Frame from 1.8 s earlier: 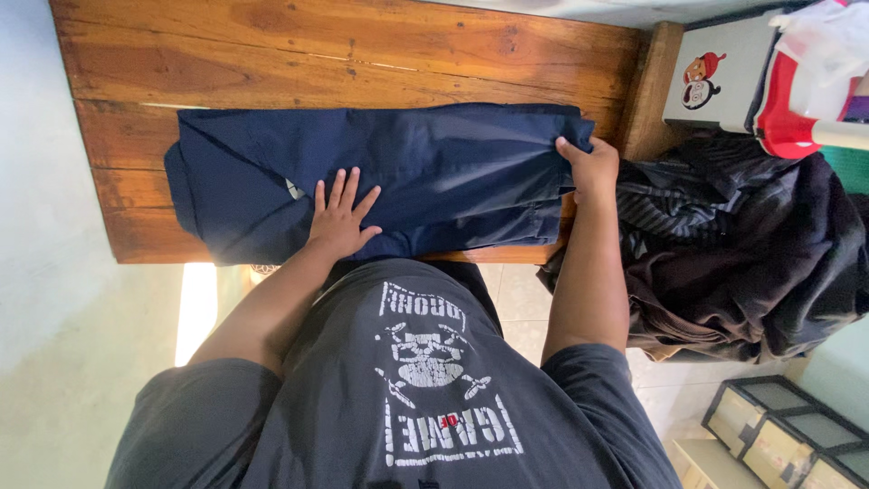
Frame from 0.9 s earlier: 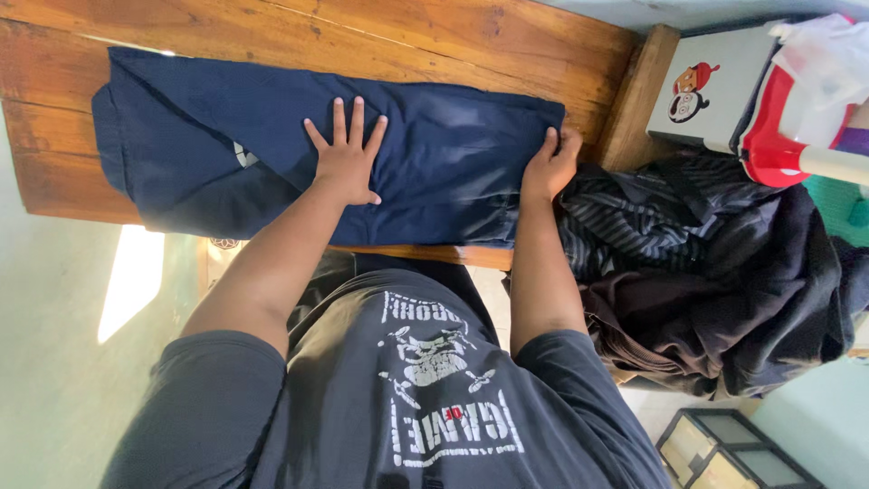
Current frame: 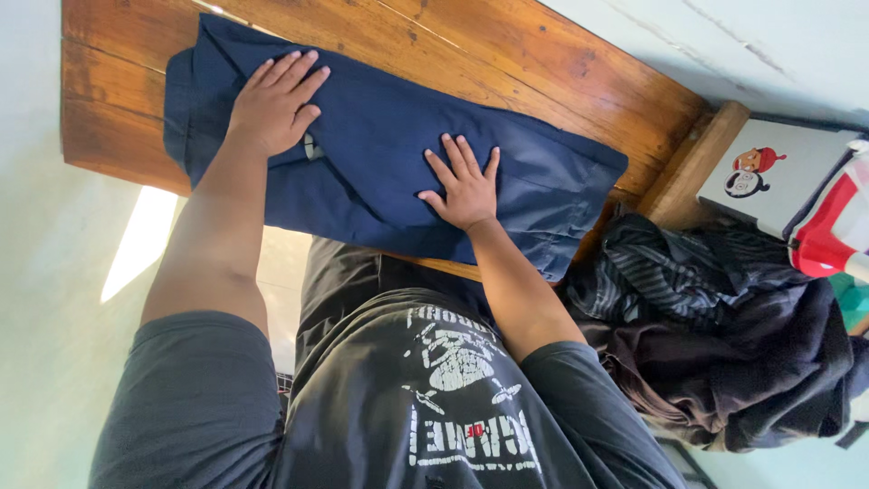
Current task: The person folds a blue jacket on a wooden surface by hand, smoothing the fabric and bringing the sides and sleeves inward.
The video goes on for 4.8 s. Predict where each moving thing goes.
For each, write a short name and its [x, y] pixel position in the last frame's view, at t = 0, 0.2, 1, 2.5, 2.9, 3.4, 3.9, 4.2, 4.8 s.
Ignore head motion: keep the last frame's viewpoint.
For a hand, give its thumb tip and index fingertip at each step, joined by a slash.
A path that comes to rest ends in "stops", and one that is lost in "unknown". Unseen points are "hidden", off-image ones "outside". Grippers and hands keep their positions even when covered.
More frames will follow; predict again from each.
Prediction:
navy blue jacket: [387, 156] [384, 160] [401, 161] [410, 151] [405, 143] [409, 149] [400, 138] [413, 146] [566, 170]
left hand: [320, 108]/[324, 66] [274, 62]/[256, 19] [241, 52]/[231, 51] [380, 227]/[394, 206] [335, 214]/[301, 178] [330, 207]/[302, 167] [328, 191]/[294, 152] [323, 184]/[296, 148] [303, 226]/[294, 209]
right hand: [418, 197]/[430, 154] [408, 204]/[425, 150] [362, 219]/[386, 210] [553, 192]/[574, 181] [568, 190]/[604, 200] [558, 213]/[579, 204] [549, 224]/[576, 214] [567, 224]/[585, 214] [700, 216]/[745, 220]

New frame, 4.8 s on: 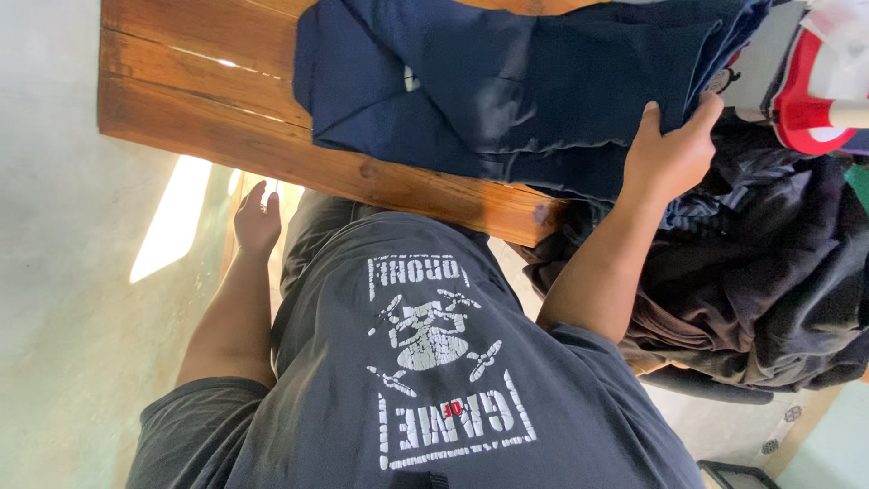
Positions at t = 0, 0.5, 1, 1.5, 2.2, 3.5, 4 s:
navy blue jacket: [509, 88] [429, 77] [390, 47] [379, 59] [379, 60] [327, 51] [313, 41]
left hand: [273, 196]/[264, 183] [258, 156]/[245, 131] [257, 133]/[256, 123] [289, 129]/[289, 97] [290, 136]/[291, 121] [265, 37]/[254, 35] [258, 63]/[252, 51]
right hand: [653, 107]/[699, 98] [507, 58]/[537, 46] [280, 105]/[291, 56] [382, 145]/[402, 101] [438, 140]/[428, 98] [391, 44]/[403, 38] [351, 90]/[336, 58]

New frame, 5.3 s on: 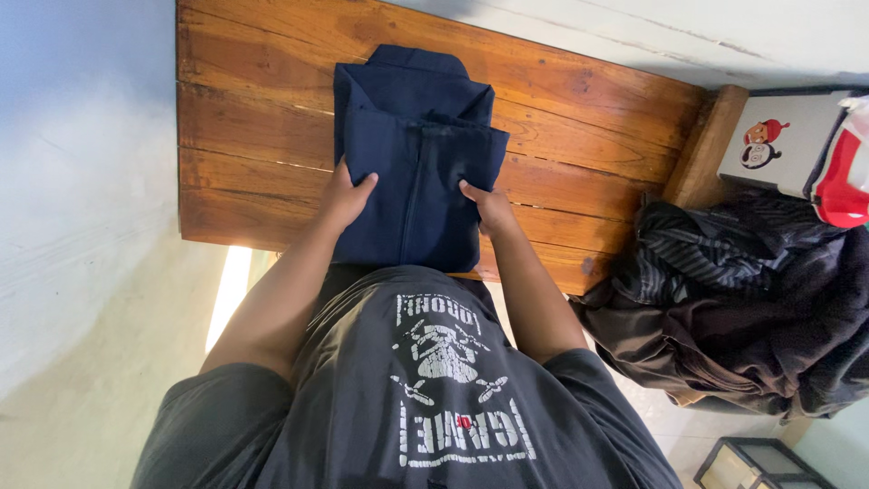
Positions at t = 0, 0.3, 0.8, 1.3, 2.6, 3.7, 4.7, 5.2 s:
navy blue jacket: [411, 163] [411, 159] [408, 162] [414, 193] [432, 183] [408, 116] [404, 103] [410, 115]
left hand: [373, 172]/[355, 148] [359, 165]/[347, 155] [346, 158]/[323, 128] [343, 189]/[385, 204] [371, 296]/[381, 260] [339, 92]/[340, 97] [337, 24]/[331, 30] [337, 137]/[327, 138]
right hand: [463, 184]/[462, 177] [459, 190]/[458, 180] [451, 213]/[450, 208] [471, 305]/[462, 298] [531, 283]/[518, 273] [475, 96]/[472, 94] [491, 30]/[489, 53] [510, 125]/[497, 135]

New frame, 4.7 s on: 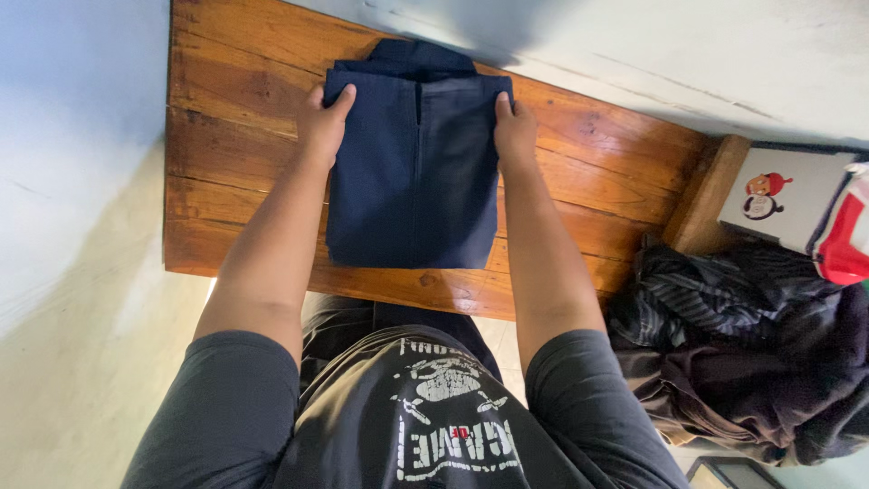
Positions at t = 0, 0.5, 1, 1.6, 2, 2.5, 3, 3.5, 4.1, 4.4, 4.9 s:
navy blue jacket: [414, 160] [419, 173] [410, 184] [414, 190] [416, 197] [410, 217] [407, 219] [407, 210] [392, 213] [391, 214] [385, 209]
left hand: [354, 89]/[346, 90] [347, 195]/[335, 190] [345, 253]/[346, 251] [350, 282]/[341, 272] [357, 296]/[337, 278] [351, 272]/[331, 257] [352, 195]/[341, 185] [347, 163]/[335, 158] [355, 167]/[314, 135] [382, 211]/[376, 144] [385, 189]/[377, 129]
right hand: [503, 95]/[498, 114] [517, 186]/[503, 193] [473, 255]/[465, 246] [465, 283]/[472, 278] [463, 291]/[471, 280] [477, 251]/[482, 244] [472, 195]/[477, 190] [476, 174]/[477, 175] [432, 185]/[472, 167] [409, 202]/[437, 150] [400, 204]/[420, 120]

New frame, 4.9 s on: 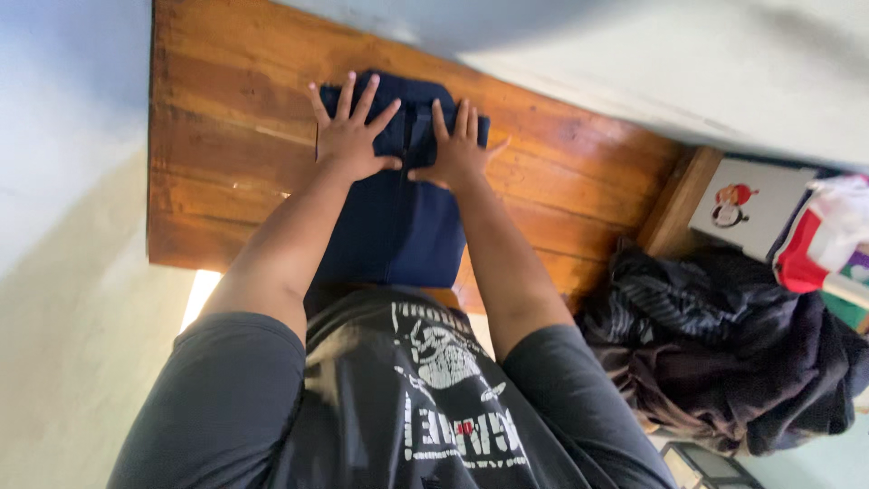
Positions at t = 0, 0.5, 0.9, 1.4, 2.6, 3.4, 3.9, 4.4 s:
navy blue jacket: [396, 186] [420, 171] [420, 176] [424, 194] [427, 192] [426, 185] [428, 180] [421, 178]
left hand: [398, 166]/[397, 107] [412, 242]/[415, 202] [408, 238]/[407, 194] [343, 256]/[336, 245] [351, 223]/[342, 217] [367, 185]/[356, 187] [404, 193]/[396, 155] [416, 192]/[407, 121]
right hand: [412, 182]/[439, 103] [410, 224]/[436, 190] [409, 226]/[436, 190] [459, 288]/[460, 282] [477, 244]/[487, 239] [482, 211]/[484, 216] [461, 198]/[491, 172] [435, 188]/[466, 121]

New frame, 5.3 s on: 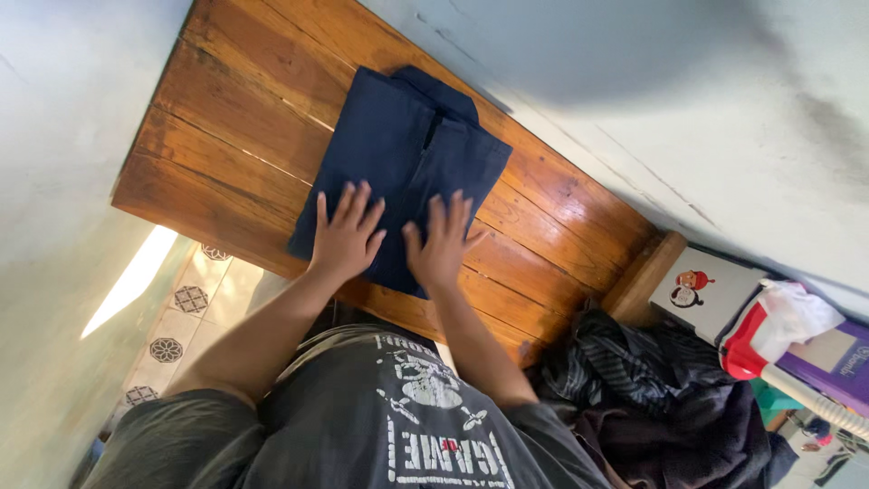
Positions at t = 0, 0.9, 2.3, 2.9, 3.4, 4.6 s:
navy blue jacket: [405, 177] [413, 176] [489, 228] [453, 232] [439, 217] [429, 219]
left hand: [383, 228]/[378, 194] [358, 250]/[359, 209] [444, 265]/[460, 232] [292, 210]/[304, 219] [358, 239]/[343, 219] [389, 172]/[366, 155]
right hand: [410, 222]/[437, 193] [410, 252]/[429, 222] [440, 303]/[468, 264] [373, 311]/[368, 283] [432, 291]/[470, 276] [488, 221]/[501, 218]

